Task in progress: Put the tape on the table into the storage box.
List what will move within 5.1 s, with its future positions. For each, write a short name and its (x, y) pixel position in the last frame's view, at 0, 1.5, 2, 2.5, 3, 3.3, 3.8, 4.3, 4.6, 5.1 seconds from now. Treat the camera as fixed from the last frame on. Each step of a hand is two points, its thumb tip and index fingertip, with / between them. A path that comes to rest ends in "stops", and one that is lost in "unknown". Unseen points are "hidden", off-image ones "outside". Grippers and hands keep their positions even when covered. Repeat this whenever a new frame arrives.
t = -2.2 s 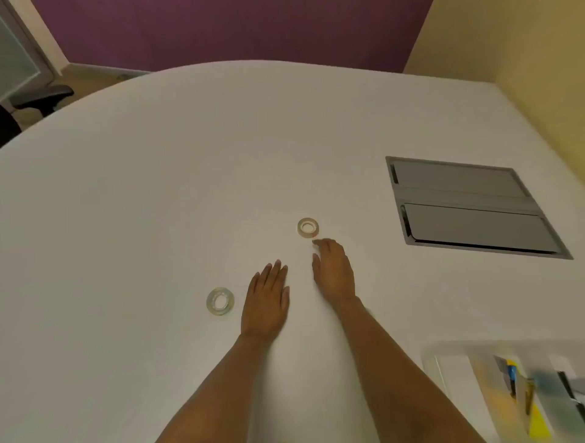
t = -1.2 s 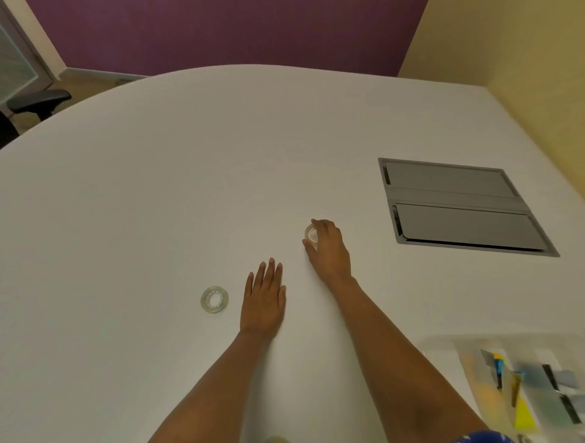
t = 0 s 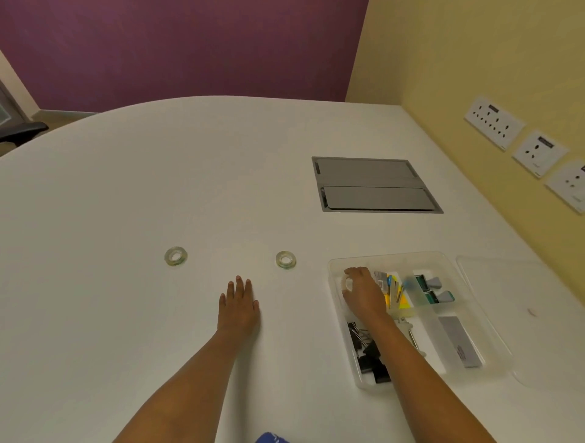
clear tape roll: (286, 259) (286, 259) (284, 259) (285, 267) (330, 256) (355, 280) (357, 290) (358, 292) stops
left hand: (253, 298)/(245, 278) (255, 296)/(244, 276) (256, 293)/(244, 271) (257, 293)/(243, 272) (257, 294)/(243, 273) (257, 293)/(244, 273) (257, 294)/(243, 273) (256, 293)/(243, 273) (256, 292)/(245, 273) (210, 308)/(210, 291)
right hand: (348, 290)/(347, 271) (331, 265)/(325, 259) (289, 269)/(288, 258) (284, 275)/(285, 253) (325, 262)/(333, 241) (356, 288)/(358, 266) (364, 290)/(360, 273) (363, 290)/(357, 275) (358, 281)/(351, 262) (266, 298)/(266, 281)

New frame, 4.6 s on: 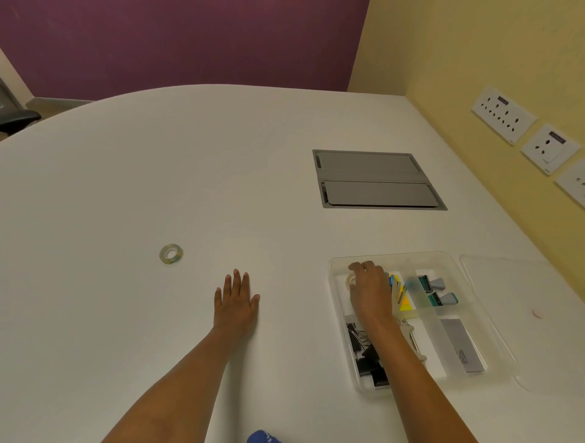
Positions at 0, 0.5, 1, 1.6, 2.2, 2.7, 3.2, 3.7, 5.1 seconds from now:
clear tape roll: (214, 351) (214, 351) (217, 344) (219, 336) (340, 283) (352, 280) (346, 279) (345, 281) (341, 282)
left hand: (253, 292)/(243, 272) (206, 308)/(206, 290) (166, 333)/(169, 309) (165, 338)/(165, 312) (210, 328)/(208, 302) (228, 317)/(224, 293) (228, 317)/(223, 292) (228, 317)/(223, 292) (144, 303)/(143, 280)
right hand: (359, 282)/(352, 262) (264, 300)/(264, 282) (199, 337)/(218, 313) (208, 337)/(218, 317) (330, 281)/(345, 268) (345, 290)/(355, 269) (342, 289)/(347, 270) (341, 290)/(344, 277) (177, 269)/(181, 252)

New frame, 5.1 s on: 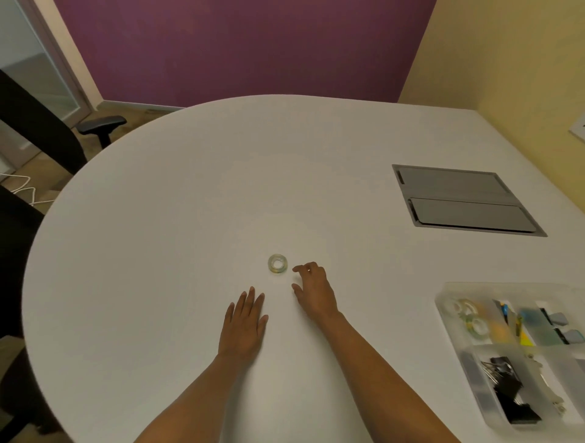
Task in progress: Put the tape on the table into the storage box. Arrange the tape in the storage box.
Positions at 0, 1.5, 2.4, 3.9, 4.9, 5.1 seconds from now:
clear tape roll: (277, 263) (385, 280) (471, 319) hidden hidden hidden
left hand: (262, 311)/(258, 288) (294, 326)/(288, 300) (407, 353)/(395, 326) (459, 321)/(455, 313) (462, 318)/(453, 307) (457, 316)/(449, 308)
right hand: (293, 280)/(294, 264) (378, 289)/(391, 263) (472, 334)/(472, 307) (484, 309)/(470, 301) (481, 317)/(467, 313) (480, 317)/(465, 316)

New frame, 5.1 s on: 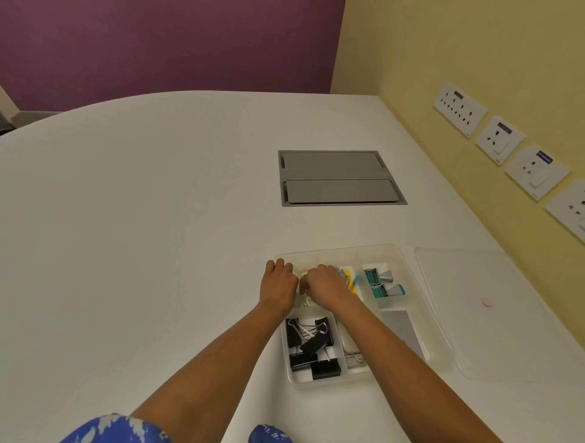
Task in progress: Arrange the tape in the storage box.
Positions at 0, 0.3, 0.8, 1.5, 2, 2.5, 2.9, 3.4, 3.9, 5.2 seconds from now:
beige tape roll: hidden hidden hidden hidden hidden (304, 265) (305, 273) (305, 276) stops
left hand: (291, 285)/(289, 280) (288, 283)/(287, 277) (289, 284)/(285, 278) (298, 279)/(289, 272) (297, 278)/(289, 264) (297, 280)/(288, 266) (298, 283)/(288, 270) (300, 283)/(288, 272) (298, 284)/(287, 273) (289, 286)/(292, 274)
right hand: (309, 284)/(301, 284) (312, 270)/(305, 268) (309, 280)/(308, 274) (306, 276)/(307, 267) (305, 272)/(307, 263) (307, 261)/(309, 253) (309, 274)/(310, 265) (303, 273)/(301, 260) (305, 278)/(301, 263) (317, 284)/(318, 264)

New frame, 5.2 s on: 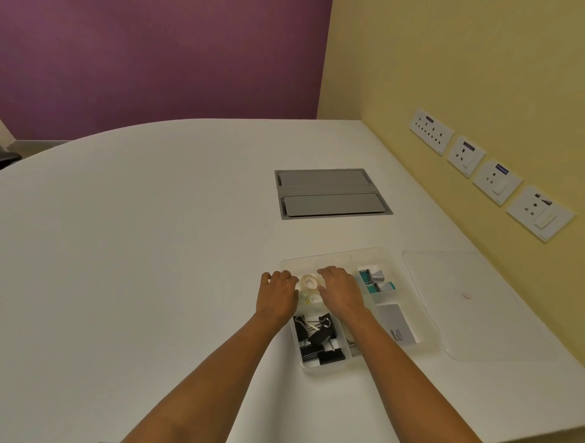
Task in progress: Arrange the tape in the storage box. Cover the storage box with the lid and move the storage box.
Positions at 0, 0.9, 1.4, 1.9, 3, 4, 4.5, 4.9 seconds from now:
clear plastic lid: (467, 299) (467, 299) (467, 303) (476, 299) (451, 210) (349, 305) (346, 312) (347, 306)
left hand: (295, 285)/(296, 275) (424, 279)/(420, 267) (444, 301)/(422, 283) (445, 275)/(427, 268) (371, 177)/(379, 183) (283, 256)/(278, 254) (275, 273)/(270, 267) (273, 260)/(274, 254)
right hand: (319, 283)/(318, 266) (455, 284)/(454, 270) (508, 305)/(515, 293) (512, 298)/(513, 290) (529, 181)/(537, 165) (405, 269)/(402, 260) (389, 265)/(391, 255) (394, 260)/(394, 255)

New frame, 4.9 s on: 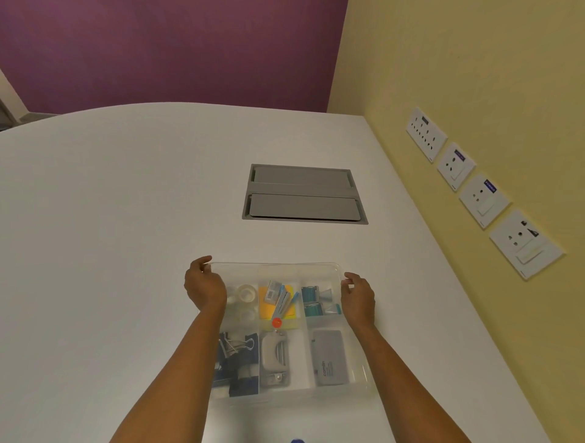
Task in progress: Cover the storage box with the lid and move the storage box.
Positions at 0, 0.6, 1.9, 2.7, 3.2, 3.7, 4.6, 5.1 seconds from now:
left hand: (204, 267)/(209, 259) (207, 275)/(209, 268) (210, 266)/(214, 278) (211, 283)/(208, 284) (208, 318)/(204, 317) (202, 336)/(201, 336) (201, 360)/(205, 362) (235, 361)/(216, 339)
right hand: (344, 280)/(348, 273) (347, 275)/(345, 276) (337, 261)/(337, 273) (340, 275)/(343, 279) (350, 308)/(350, 309) (356, 328)/(353, 329) (353, 352)/(355, 346) (346, 356)/(362, 336)

